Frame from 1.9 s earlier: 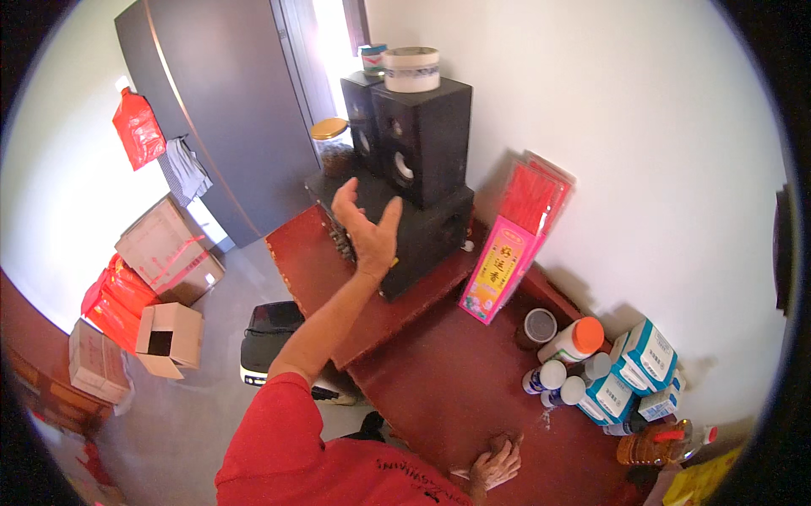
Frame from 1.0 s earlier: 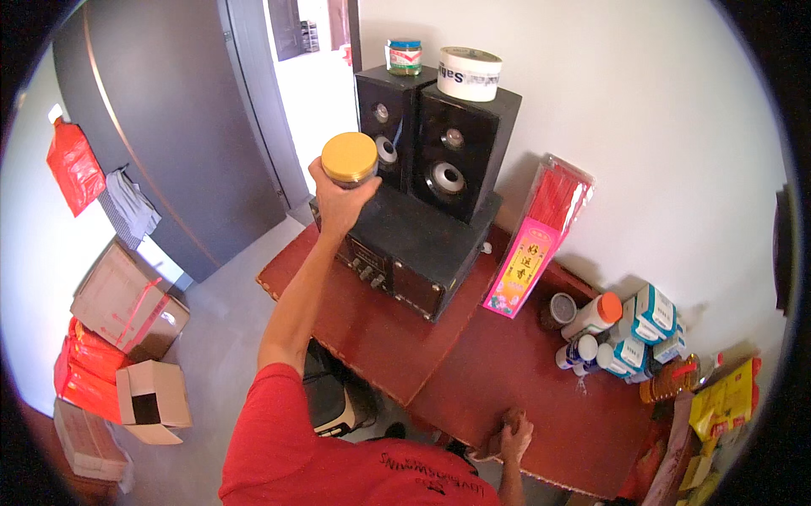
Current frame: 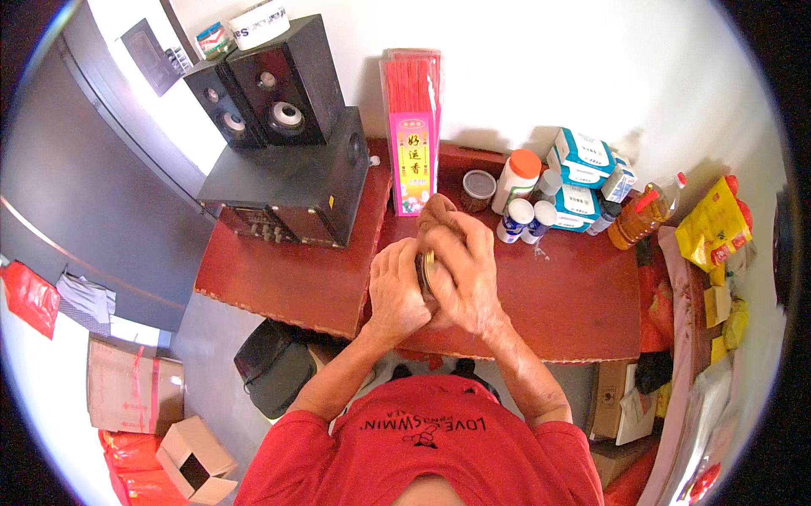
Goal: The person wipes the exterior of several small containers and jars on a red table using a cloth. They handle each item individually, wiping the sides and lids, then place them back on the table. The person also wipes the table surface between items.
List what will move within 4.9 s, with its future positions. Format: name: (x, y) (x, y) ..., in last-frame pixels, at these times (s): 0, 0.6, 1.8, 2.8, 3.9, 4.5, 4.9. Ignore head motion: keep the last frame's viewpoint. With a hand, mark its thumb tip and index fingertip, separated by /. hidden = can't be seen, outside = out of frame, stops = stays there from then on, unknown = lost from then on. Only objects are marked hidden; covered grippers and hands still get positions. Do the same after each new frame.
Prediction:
clear jar with yellow lid: (421, 273) (441, 264) (448, 235) (434, 236) (460, 318) (426, 299) (447, 336)
brown cloth: (440, 234) (464, 262) (478, 253) (455, 284) (466, 260) (475, 302) (469, 306)
left hand: (442, 281)/(417, 239) (461, 292)/(431, 236) (456, 262)/(417, 213) (426, 236)/(385, 207) (466, 348)/(434, 271) (453, 322)/(413, 263) (460, 353)/(434, 288)
right hand: (430, 268)/(427, 246) (482, 223)/(467, 209) (446, 297)/(475, 258) (470, 273)/(471, 241) (475, 268)/(456, 267) (473, 329)/(475, 305) (457, 281)/(446, 286)

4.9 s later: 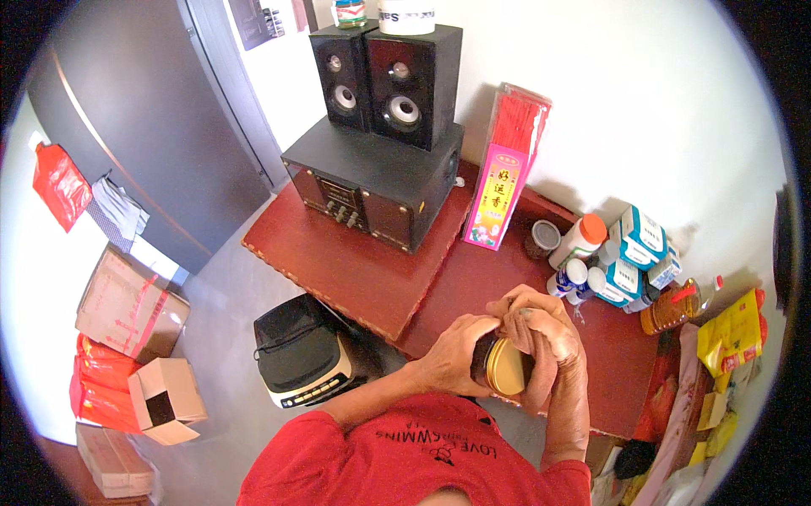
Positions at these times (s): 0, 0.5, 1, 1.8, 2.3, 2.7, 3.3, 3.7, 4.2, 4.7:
clear jar with yellow lid: (499, 363) (479, 306) (516, 254) (553, 219) stops
brown cloth: (527, 342) (502, 337) (496, 343) (518, 356) (519, 356) (466, 249) (395, 296) (356, 262) (281, 225) (285, 266)
left hand: (497, 383)/(497, 317) (492, 345)/(464, 269) (526, 277)/(494, 231) (558, 239)/(538, 196) (521, 277)/(512, 244) (393, 284)/(379, 267) (368, 287)/(357, 274) (324, 284)/(312, 278) (335, 325)/(322, 315) (330, 334)/(320, 327)
right hand: (525, 316)/(511, 318) (491, 306)/(496, 285) (514, 332)/(500, 328) (512, 357)/(518, 341) (517, 349)/(525, 333) (473, 231)/(474, 220) (393, 318)/(400, 289) (344, 283)/(353, 255) (277, 244)/(275, 227) (295, 288)/(278, 271)

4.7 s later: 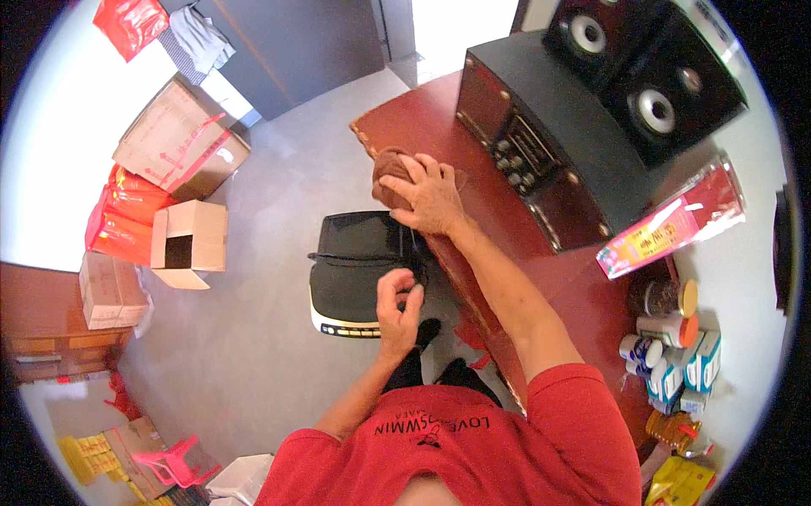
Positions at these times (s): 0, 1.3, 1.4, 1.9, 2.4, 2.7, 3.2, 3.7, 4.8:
brown cloth: (398, 180) (546, 296) (523, 301) (516, 377) (507, 354) (627, 273) (577, 118) (484, 53) (606, 209)
left hand: (419, 290)/(411, 276) (506, 291)/(497, 262) (506, 292)/(496, 262) (519, 303)/(510, 268) (526, 278)/(515, 231) (502, 225)/(484, 184) (481, 233)/(467, 200) (478, 235)/(465, 201) (505, 187)/(474, 143)
right hand: (399, 212)/(387, 183) (528, 298)/(541, 276) (504, 304)/(518, 280) (502, 368)/(500, 354) (501, 353)/(504, 336) (614, 287)/(632, 262) (560, 121)/(572, 105) (477, 75)/(465, 57) (601, 241)/(597, 212)

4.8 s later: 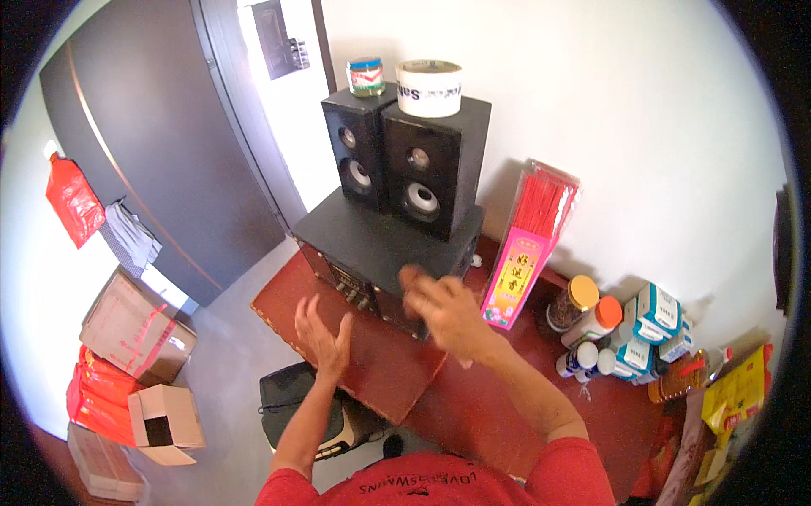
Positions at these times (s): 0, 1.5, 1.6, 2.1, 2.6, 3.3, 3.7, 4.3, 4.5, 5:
brown cloth: (423, 291) (507, 298) (504, 309) (465, 353) (480, 370) (505, 389) (445, 402) (474, 402) (477, 401) (453, 401)
white printed tape roll: (428, 87) (500, 371) (486, 373) (426, 414) (442, 412) (470, 406) (433, 416) (436, 399) (443, 403) (433, 377)
left hand: (351, 313)/(317, 294) (503, 401)/(493, 323) (489, 407)/(486, 330) (408, 459)/(429, 359) (443, 432)/(451, 370) (453, 416)/(465, 370) (456, 425)/(452, 371) (434, 408)/(415, 349) (434, 416)/(428, 360) (433, 376)/(417, 348)
right hand: (433, 314)/(416, 298) (533, 298)/(516, 287) (522, 316)/(510, 301) (469, 363)/(463, 338) (483, 382)/(478, 352) (514, 390)/(503, 379) (435, 423)/(443, 408) (454, 414)/(487, 376) (466, 403)/(491, 373) (445, 391)/(459, 370)

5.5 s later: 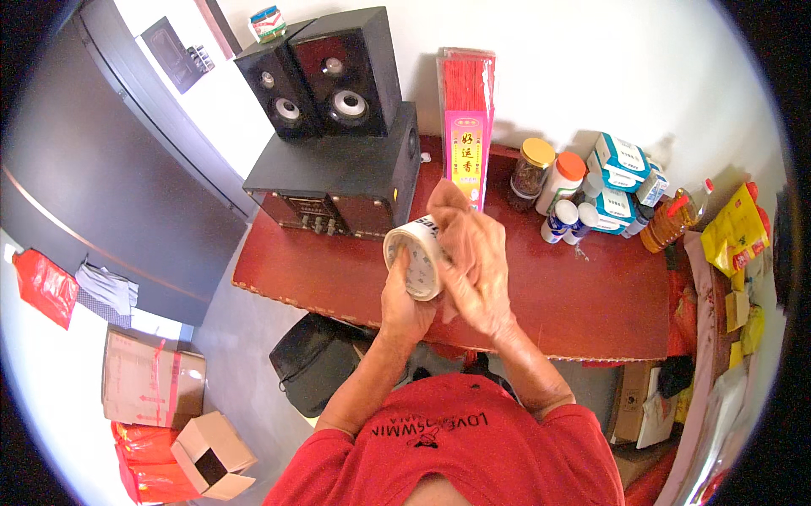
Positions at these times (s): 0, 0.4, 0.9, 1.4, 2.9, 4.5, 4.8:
brown cloth: (454, 228) (462, 277) (446, 295) (459, 284) (486, 296) (506, 288) (504, 283)
white printed tape roll: (417, 258) (418, 258) (428, 265) (432, 272) (454, 343) (366, 143) (364, 145)
left hand: (399, 248)/(421, 233) (403, 258)/(425, 244) (410, 259)/(425, 248) (419, 259)/(433, 254) (465, 381)/(451, 297) (393, 160)/(337, 127) (322, 104)/(253, 101)
right hand: (438, 268)/(455, 221) (447, 294)/(457, 258) (430, 309)/(449, 302) (458, 308)/(448, 286) (476, 275)/(454, 280) (513, 253)/(494, 255) (512, 250)/(491, 255)

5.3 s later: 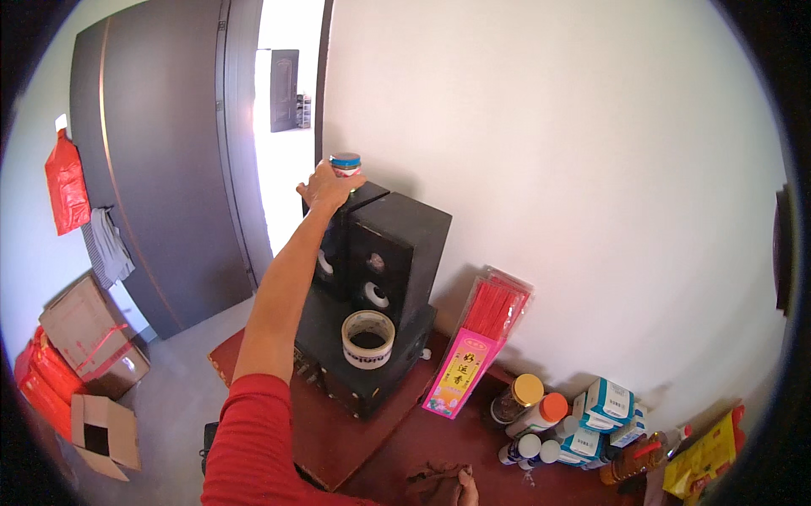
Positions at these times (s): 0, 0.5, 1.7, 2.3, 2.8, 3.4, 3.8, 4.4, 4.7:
brown cloth: (438, 483) (492, 457) (396, 438) (390, 484) (401, 497) (396, 505) (392, 477) (378, 473) outside
small jar with blue lid: (345, 171) (365, 338) hidden (385, 453) (389, 477) (378, 494) (362, 476) (357, 458) (356, 452)
left hand: (364, 181)/(334, 168) (392, 354)/(365, 308) (399, 460)/(391, 435) (396, 474)/(387, 427) (390, 492)/(396, 444) (379, 504)/(385, 455) (358, 462)/(390, 450) (347, 449)/(377, 448) (342, 432)/(367, 434)
right hand: (470, 467)/(443, 459) (526, 451)/(504, 432) (381, 451)/(390, 443) (400, 494)/(414, 469) (432, 471)/(415, 444) (426, 486)/(406, 462) (357, 496)/(377, 480) (341, 499)/(352, 483) outside/(389, 490)

